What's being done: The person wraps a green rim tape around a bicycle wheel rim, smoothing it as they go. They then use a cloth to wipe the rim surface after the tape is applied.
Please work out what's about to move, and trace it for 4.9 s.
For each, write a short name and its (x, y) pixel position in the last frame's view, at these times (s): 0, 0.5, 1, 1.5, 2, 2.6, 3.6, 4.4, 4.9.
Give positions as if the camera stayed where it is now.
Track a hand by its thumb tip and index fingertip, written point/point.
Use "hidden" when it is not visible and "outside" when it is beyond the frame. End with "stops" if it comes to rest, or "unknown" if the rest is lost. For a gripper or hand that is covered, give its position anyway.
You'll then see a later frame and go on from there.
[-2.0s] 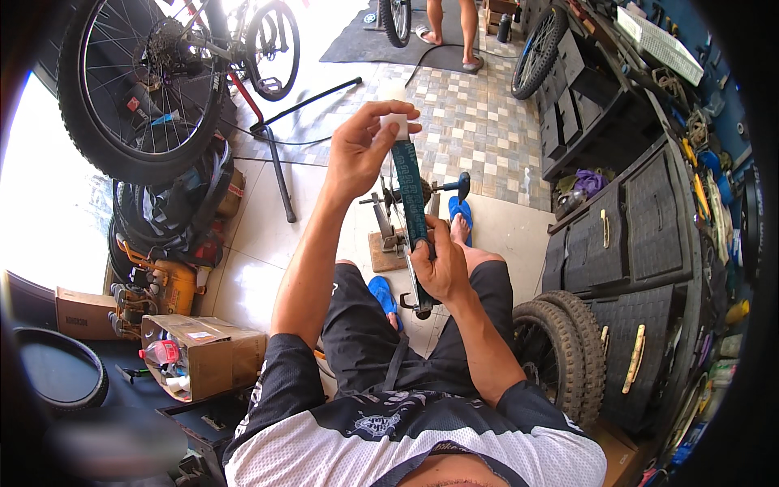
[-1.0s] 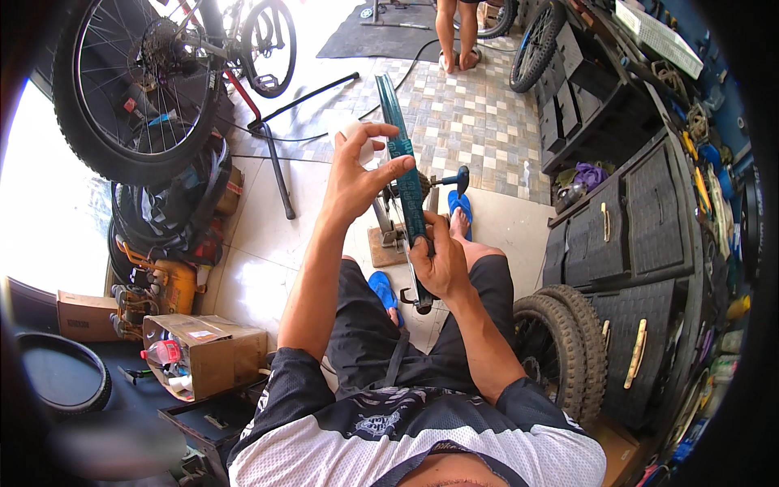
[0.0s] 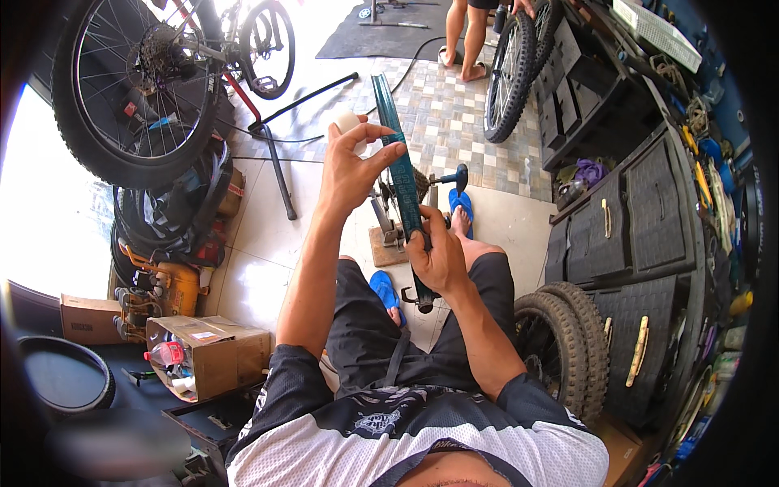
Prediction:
white tape roll core: (349, 129) (351, 131) (351, 124) (346, 117) (348, 110) (366, 130) (373, 145) (373, 146) hidden
purple-grey cloth: (422, 239) (422, 239) (423, 239) (422, 241) (421, 243) (426, 238) (442, 225) (441, 252) (441, 244)
left hand: (404, 150)/(388, 135) (404, 153)/(388, 139) (400, 148)/(386, 137) (401, 144)/(388, 134) (400, 142)/(389, 132) (401, 135)/(391, 135) (405, 142)/(398, 144) (405, 142)/(399, 145) (408, 174)/(401, 164)
right hand: (413, 234)/(416, 209) (413, 234)/(416, 209) (413, 233)/(416, 210) (412, 237)/(417, 210) (410, 238)/(416, 210) (413, 233)/(417, 205) (400, 163)/(426, 132) (416, 194)/(432, 156) (407, 184)/(414, 167)

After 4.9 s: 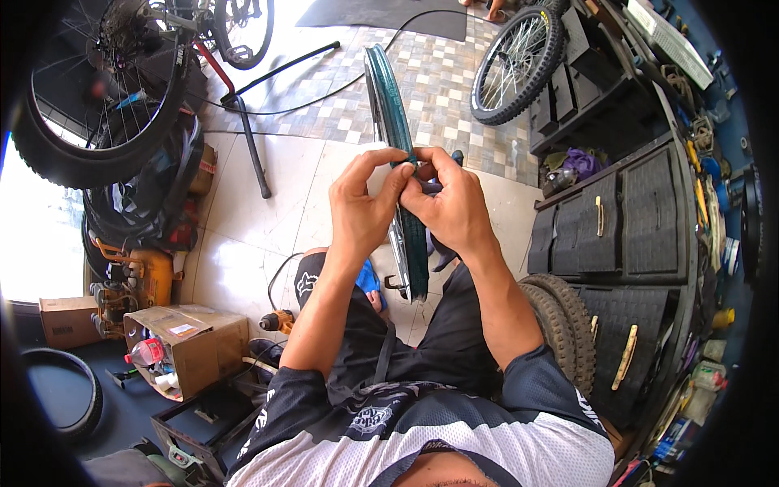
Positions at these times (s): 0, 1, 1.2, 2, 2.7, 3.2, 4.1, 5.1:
bicycle wheel with green-taped rim: (399, 168) (399, 173) (400, 173) (401, 181) (402, 187) (401, 183) (402, 183) (408, 180)
purple-grey cloth: (441, 250) (437, 206) (437, 209) (449, 255) (435, 244) (423, 232) (429, 256) (435, 229)
left hand: (407, 169)/(399, 156) (376, 102)/(400, 119) (377, 114)/(401, 126) (386, 126)/(397, 145) (375, 94)/(396, 110) (375, 108)/(401, 126) (377, 111)/(397, 129) (393, 135)/(403, 154)
right hand: (405, 181)/(412, 158) (411, 198)/(421, 184) (412, 203)/(426, 194) (411, 194)/(430, 198) (418, 243)/(422, 232) (407, 231)/(418, 224) (431, 249)/(430, 240) (428, 221)/(439, 220)

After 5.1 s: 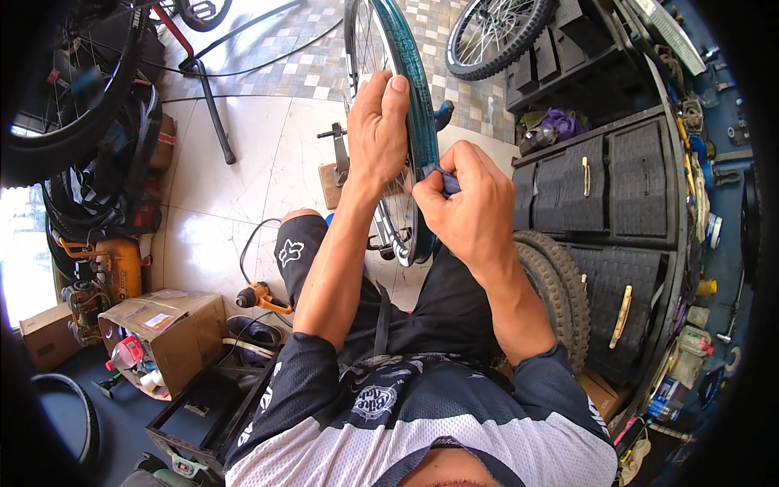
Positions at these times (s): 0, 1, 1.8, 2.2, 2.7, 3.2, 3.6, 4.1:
bicycle wheel with green-taped rim: (411, 128) (402, 139) (401, 119) (407, 137) (405, 139) (397, 121) (392, 130) (393, 132)
purple-grey cloth: (446, 184) (492, 184) (416, 204) (422, 256) (426, 262) (427, 203) (432, 199) (432, 221)
left hand: (393, 77)/(400, 100) (379, 130)/(405, 134) (374, 119)/(402, 134) (375, 116)/(406, 128) (370, 96)/(406, 113) (377, 128)/(395, 134) (386, 196)/(390, 181) (284, 294)/(273, 279)
right hand: (436, 174)/(450, 174) (511, 122)/(505, 126) (365, 228)/(408, 126) (381, 274)/(419, 176) (387, 281)/(421, 193) (394, 214)/(415, 131) (395, 213)/(417, 136) (404, 223)/(417, 170)

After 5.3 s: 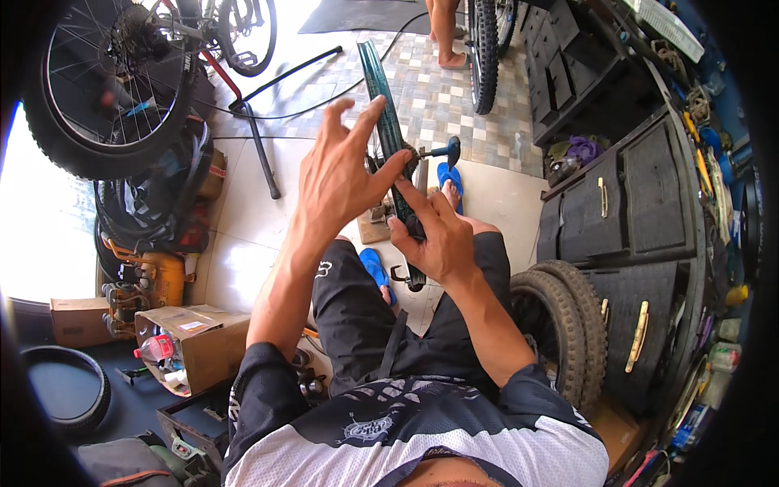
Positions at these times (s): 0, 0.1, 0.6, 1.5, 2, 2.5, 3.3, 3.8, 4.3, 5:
bicycle wheel with green-taped rim: (393, 149) (390, 141) (391, 128) (391, 147) (390, 158) (396, 165) (396, 163) (396, 161) (393, 154) (399, 155)
purple-grey cloth: (414, 226) (411, 218) (407, 198) (416, 204) (420, 247) (417, 217) (441, 221) (430, 219) (432, 182) (431, 134)
left hand: (394, 159)/(378, 110) (405, 137)/(377, 88) (403, 126)/(382, 107) (379, 103)/(364, 98) (373, 66)/(366, 71) (380, 100)/(359, 79) (375, 169)/(394, 155) (377, 140)/(400, 146) (397, 202)/(415, 198) (406, 243)/(425, 238)
right hand: (398, 220)/(400, 180) (392, 207)/(395, 168) (388, 192)/(395, 160) (389, 200)/(415, 163) (397, 247)/(412, 208) (392, 214)/(408, 183) (449, 174)/(441, 166) (417, 210)/(418, 204) (391, 115)/(400, 111) (375, 62)/(384, 60)

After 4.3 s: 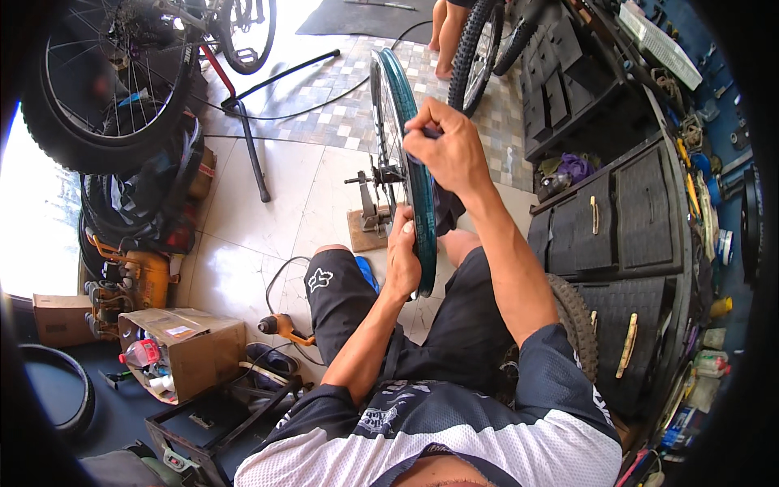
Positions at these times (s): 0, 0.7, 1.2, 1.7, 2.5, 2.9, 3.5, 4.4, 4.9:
bicycle wheel with green-taped rim: (407, 174) (409, 174) (409, 180) (406, 180) (408, 179) (404, 178) (402, 177) (411, 184) (413, 189)
purple-grey cloth: (446, 205) (443, 155) (438, 199) (437, 243) (437, 212) (442, 210) (437, 153) (446, 272) (447, 249)
left hand: (407, 221)/(423, 217) (410, 261)/(427, 255) (401, 234)/(421, 219) (392, 203)/(415, 201) (391, 168)/(410, 179) (400, 218)/(421, 211) (400, 226)/(420, 222) (409, 194)/(401, 175) (393, 177)/(400, 166)
right hand: (409, 135)/(418, 132) (392, 78)/(401, 76) (401, 140)/(418, 112) (409, 210)/(424, 172) (419, 205)/(441, 168) (410, 136)/(430, 103) (425, 96)/(429, 94) (445, 246)/(449, 224) (437, 236)/(438, 223)

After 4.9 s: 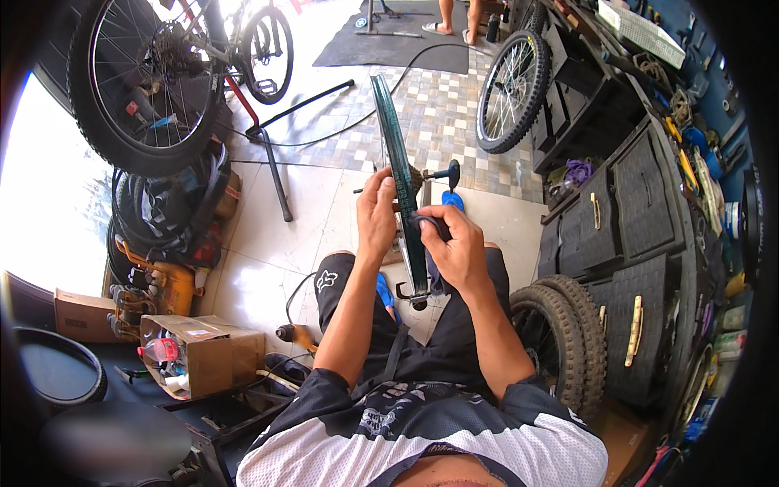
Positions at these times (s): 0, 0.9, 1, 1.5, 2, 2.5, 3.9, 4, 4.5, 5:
bicycle wheel with green-taped rim: (403, 186) (395, 175) (395, 174) (398, 170) (400, 176) (394, 178) (398, 176) (398, 175) (401, 178) (400, 184)
purple-grey cloth: (435, 236) (431, 222) (431, 212) (426, 166) (429, 168) (418, 204) (404, 135) (410, 152) (420, 230) (423, 247)
left hand: (387, 178)/(395, 171) (395, 199)/(421, 210) (396, 205)/(426, 217) (400, 232)/(430, 239) (411, 261)/(429, 260) (361, 105)/(382, 110) (385, 162)/(404, 188) (384, 154)/(400, 178) (380, 148)/(399, 167) (376, 139)/(394, 153)
right hand: (425, 224)/(424, 213) (405, 170)/(410, 166) (401, 160)/(408, 155) (388, 119)/(398, 119) (387, 114)/(395, 113) (408, 197)/(410, 190) (395, 131)/(401, 126) (402, 147)/(408, 142) (413, 225)/(417, 219) (418, 249)/(421, 237)

